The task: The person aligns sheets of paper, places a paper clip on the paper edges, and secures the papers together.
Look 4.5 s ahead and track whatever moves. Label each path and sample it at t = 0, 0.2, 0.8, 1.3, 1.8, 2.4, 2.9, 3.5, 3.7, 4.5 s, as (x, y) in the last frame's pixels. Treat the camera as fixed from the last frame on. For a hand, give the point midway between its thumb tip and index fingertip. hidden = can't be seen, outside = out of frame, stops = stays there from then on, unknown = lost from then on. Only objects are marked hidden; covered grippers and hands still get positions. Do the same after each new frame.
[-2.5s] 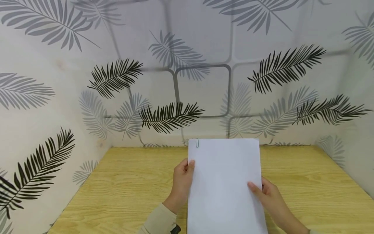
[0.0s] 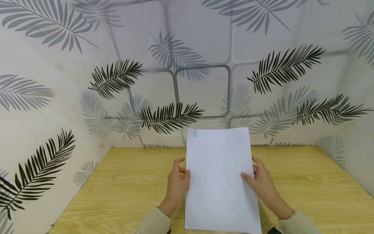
paper-clipped stack of white sheets: (220, 177) (220, 176) (218, 179) (216, 183) (215, 186) (214, 190) (213, 191) (213, 192) (214, 192) (213, 187)
left hand: (189, 161) (189, 161) (196, 169) (196, 173) (196, 176) (196, 180) (199, 185) (198, 191) (198, 191) (197, 187)
right hand: (241, 160) (240, 157) (234, 165) (231, 168) (229, 171) (228, 175) (227, 178) (227, 182) (227, 182) (225, 177)

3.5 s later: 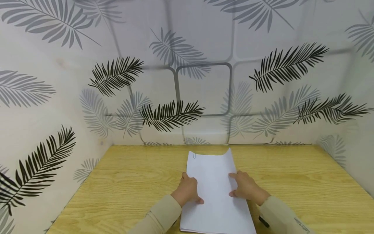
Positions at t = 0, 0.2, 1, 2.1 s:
paper-clipped stack of white sheets: (213, 190) (214, 190) (213, 185) (213, 183)

